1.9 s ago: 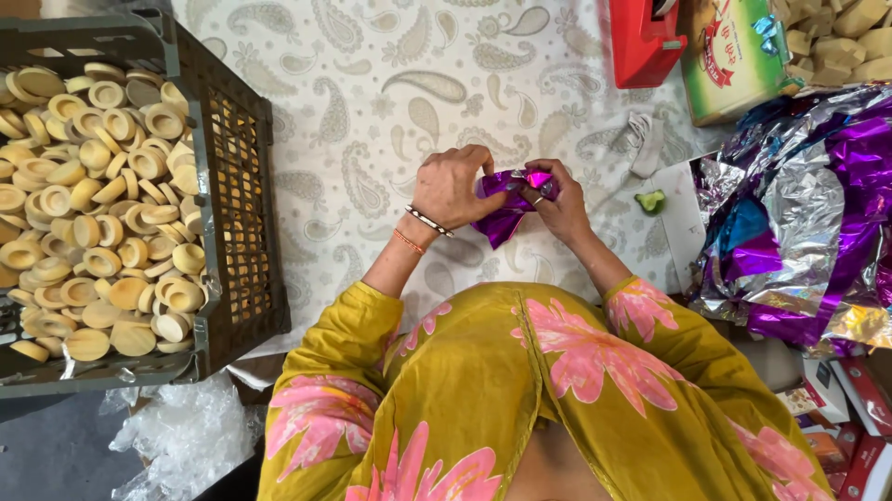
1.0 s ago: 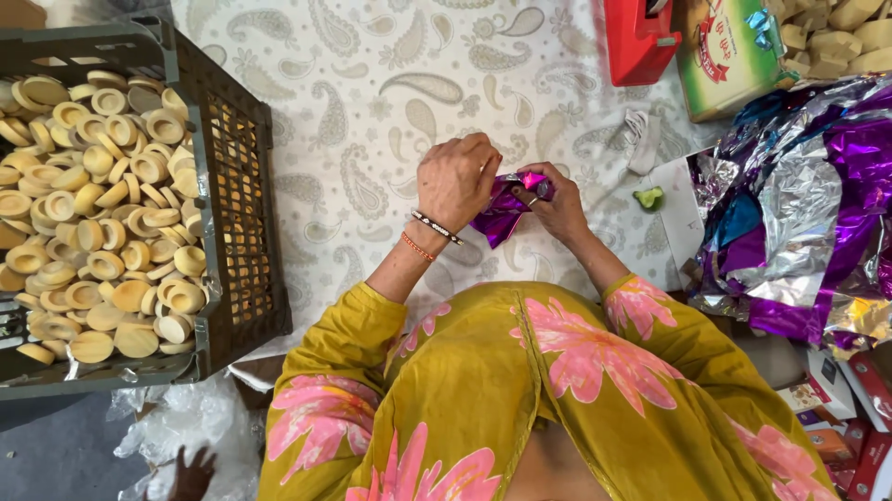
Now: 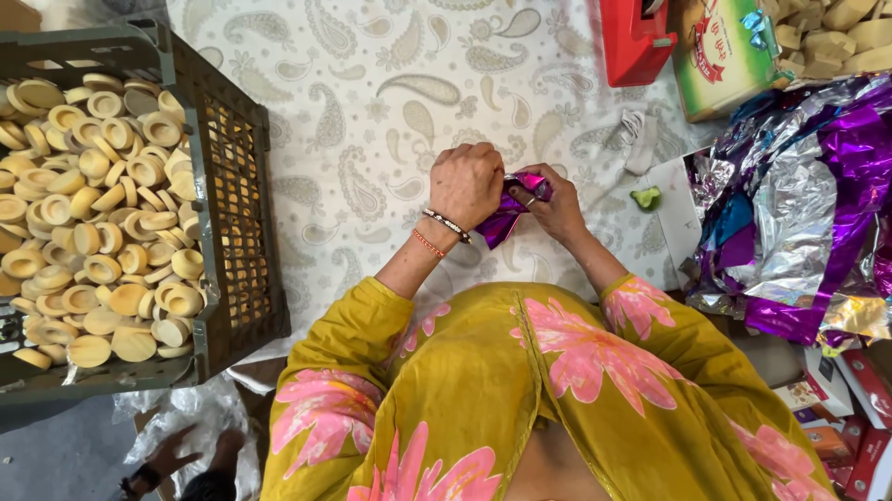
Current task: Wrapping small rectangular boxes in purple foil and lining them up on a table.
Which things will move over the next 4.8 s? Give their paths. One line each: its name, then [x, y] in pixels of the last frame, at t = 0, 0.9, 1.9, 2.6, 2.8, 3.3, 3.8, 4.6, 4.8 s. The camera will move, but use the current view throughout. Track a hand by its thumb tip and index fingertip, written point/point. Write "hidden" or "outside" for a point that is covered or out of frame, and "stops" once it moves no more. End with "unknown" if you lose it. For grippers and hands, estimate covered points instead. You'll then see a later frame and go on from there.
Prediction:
left hand: [497, 171]/[496, 174] [505, 206]/[476, 138] [507, 189]/[495, 173] [510, 189]/[493, 178] [509, 190]/[493, 180] [510, 191]/[494, 182] [512, 191]/[497, 182] [502, 206]/[494, 202] [510, 205]/[502, 200]
right hand: [513, 191]/[519, 178] [516, 190]/[522, 178] [525, 194]/[534, 173] [551, 194]/[564, 185] [545, 190]/[552, 186] [560, 189]/[556, 181] [532, 182]/[533, 171] stops

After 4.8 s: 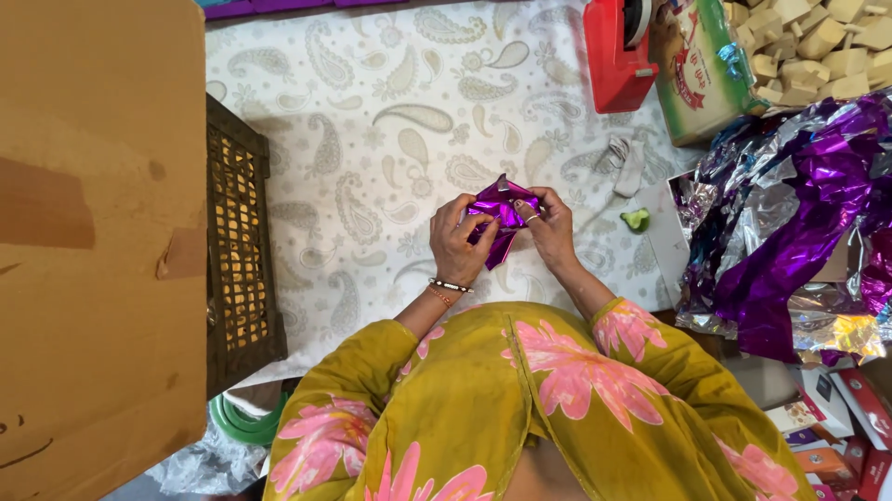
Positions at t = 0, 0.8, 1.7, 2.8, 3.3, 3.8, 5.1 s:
left hand: [495, 224]/[487, 219] [489, 214]/[485, 195] [483, 215]/[489, 215] [480, 219]/[481, 218] stops
right hand: [519, 203]/[520, 194] [519, 204]/[520, 194] [526, 218]/[518, 208] [504, 230]/[512, 198] [499, 236]/[506, 202] [517, 221]/[511, 203] [510, 219]/[513, 199]

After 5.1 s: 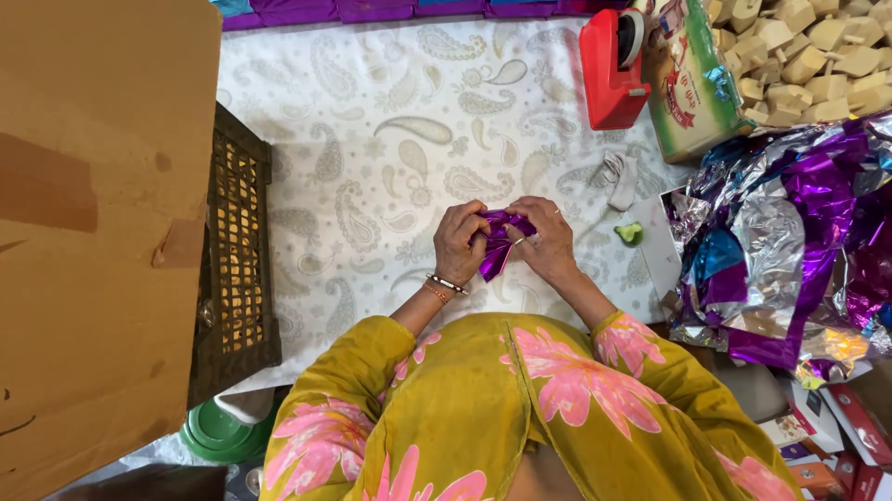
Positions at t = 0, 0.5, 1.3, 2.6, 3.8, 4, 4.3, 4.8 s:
left hand: [478, 233]/[482, 229] [479, 232]/[481, 228] [484, 234]/[484, 221] [465, 242]/[470, 217] [486, 241]/[479, 226] stops
right hand: [509, 230]/[512, 210] [505, 232]/[509, 209] [513, 228]/[518, 220] [506, 241]/[512, 228] [507, 239]/[509, 226] stops

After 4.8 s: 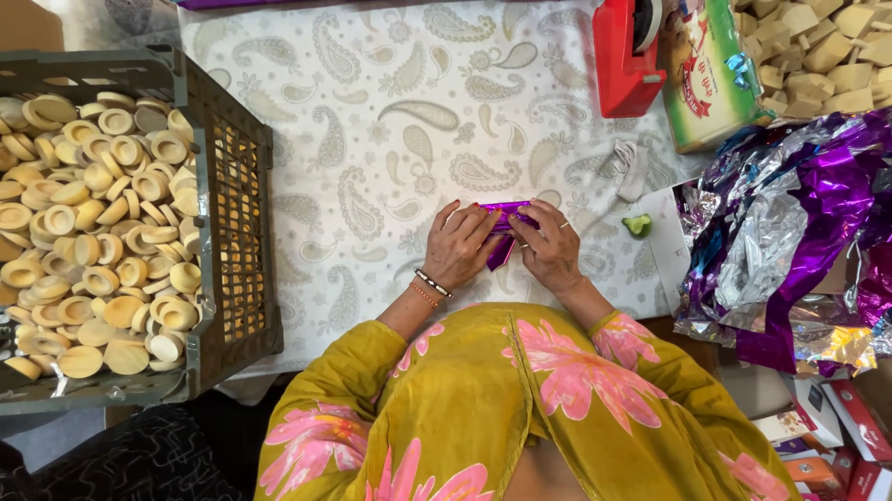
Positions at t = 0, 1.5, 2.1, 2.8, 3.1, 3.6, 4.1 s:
small box wrapped in purple foil: [502, 221] [507, 213] [511, 210] [511, 214] [511, 214] [513, 206] [510, 214]
right hand: [519, 234]/[512, 218] [649, 70]/[650, 74] [651, 69]/[652, 71] [650, 94]/[658, 90] [647, 95]/[658, 93] [618, 127]/[630, 123] [530, 214]/[542, 211]

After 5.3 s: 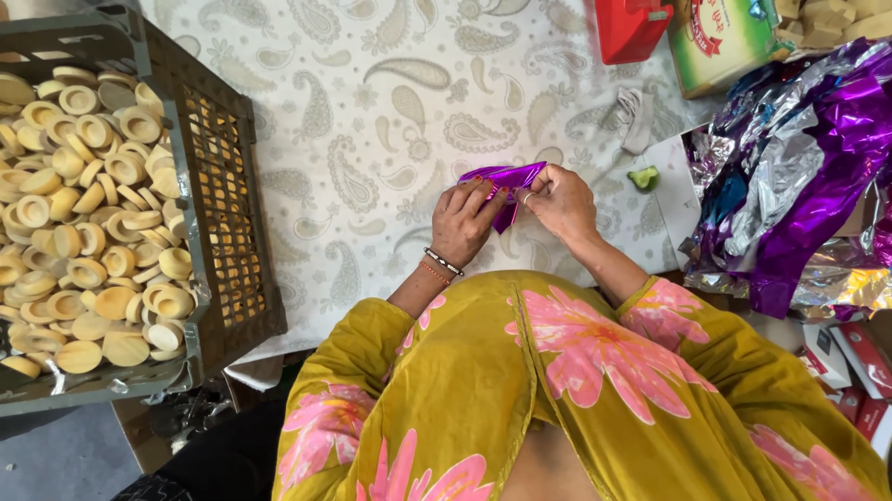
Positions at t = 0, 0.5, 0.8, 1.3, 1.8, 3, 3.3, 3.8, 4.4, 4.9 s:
small box wrapped in purple foil: [503, 184] [506, 180] [505, 180] [504, 182] [502, 185] [489, 152] [475, 123] [507, 137] [512, 140] [505, 136]
left hand: [490, 209]/[504, 189] [492, 204]/[502, 187] [492, 199]/[499, 183] [496, 200]/[496, 178] [496, 217]/[473, 162] [447, 167]/[431, 144] [424, 157]/[425, 142] [465, 192]/[460, 161] [443, 234]/[425, 191] [442, 229]/[420, 189]
right hand: [521, 197]/[535, 196] [522, 196]/[536, 196] [527, 209]/[543, 208] [549, 193]/[559, 188] [543, 194]/[550, 171] [576, 181]/[582, 166] [550, 189]/[549, 177] [531, 169]/[521, 171] [526, 169]/[540, 148] [525, 163]/[534, 137]

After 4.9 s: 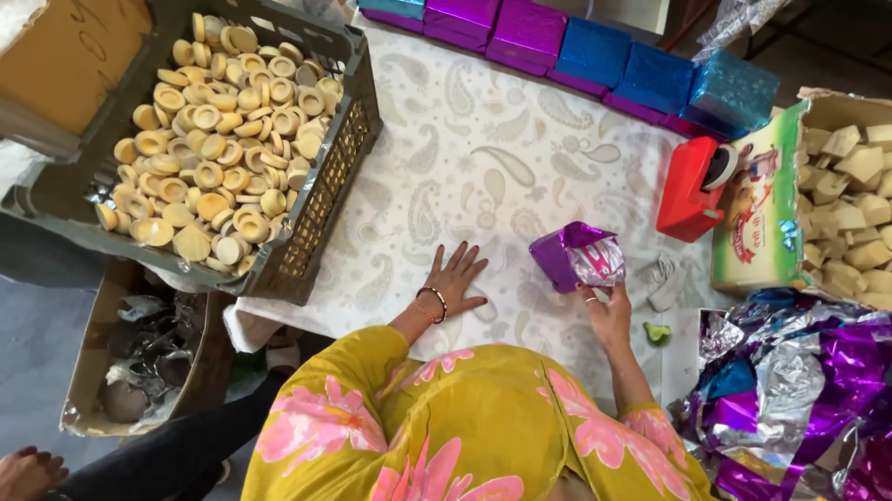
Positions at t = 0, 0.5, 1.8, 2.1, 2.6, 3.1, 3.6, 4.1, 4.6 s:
small box wrapped in purple foil: [576, 257] [571, 261] [566, 266] [566, 273] [559, 270] [563, 277] [577, 280] [581, 283] [573, 280]
left hand: [484, 302]/[484, 260] [478, 285]/[471, 246] [544, 288]/[550, 223] [546, 271]/[550, 222] [493, 235]/[493, 211] [545, 283]/[547, 249] [576, 272]/[584, 231] [581, 250]/[586, 248] [559, 254]/[566, 246]
right hand: [582, 287]/[599, 271] [582, 292]/[597, 266] [585, 300]/[591, 266] [580, 301]/[589, 265] stops

